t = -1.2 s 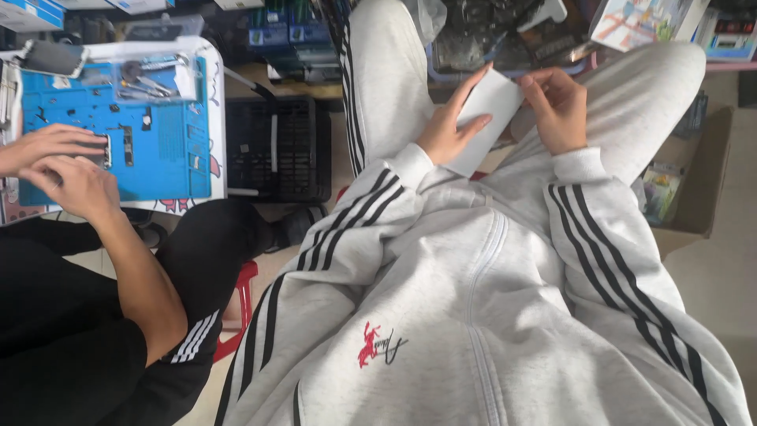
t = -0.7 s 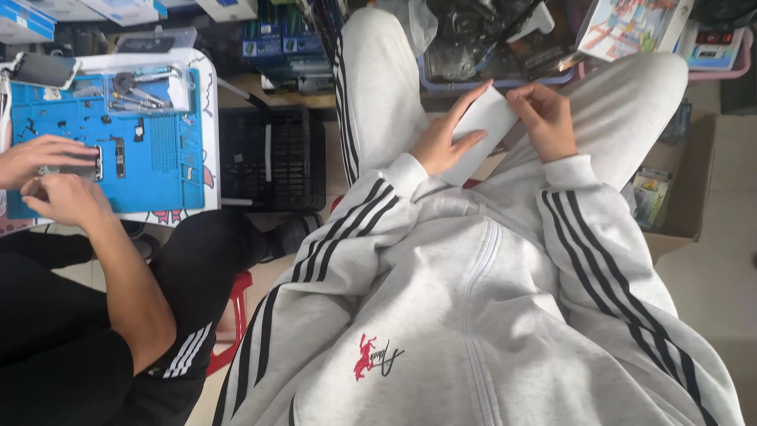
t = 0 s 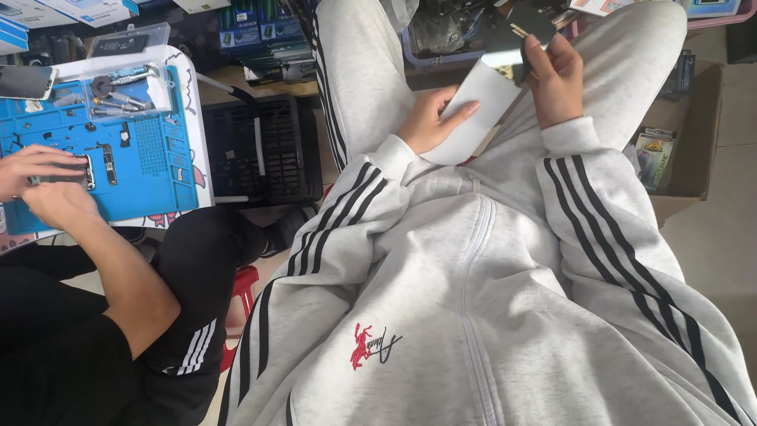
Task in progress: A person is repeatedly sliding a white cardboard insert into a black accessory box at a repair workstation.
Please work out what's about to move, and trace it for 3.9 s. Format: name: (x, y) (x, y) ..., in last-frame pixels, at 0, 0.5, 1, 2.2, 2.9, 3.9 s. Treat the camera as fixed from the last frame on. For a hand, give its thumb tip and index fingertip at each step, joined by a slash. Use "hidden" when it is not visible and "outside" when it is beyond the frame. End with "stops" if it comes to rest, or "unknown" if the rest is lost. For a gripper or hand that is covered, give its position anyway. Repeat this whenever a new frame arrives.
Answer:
white paper sleeve: (470, 112) (470, 108) (457, 107) (451, 112) stops
black screen protector with gold logo: (520, 45) (526, 28) (518, 43) (490, 38) (492, 43) (483, 34)
left hand: (477, 102)/(475, 109) (471, 96)/(472, 102) (457, 79)/(451, 102) (453, 81)/(453, 92) (457, 82)/(464, 81) (450, 76)/(453, 84)
right hand: (528, 40)/(522, 33) (541, 34)/(554, 61) (537, 37)/(526, 30) (484, 81)/(465, 61) (472, 96)/(455, 65) (480, 89)/(458, 83)

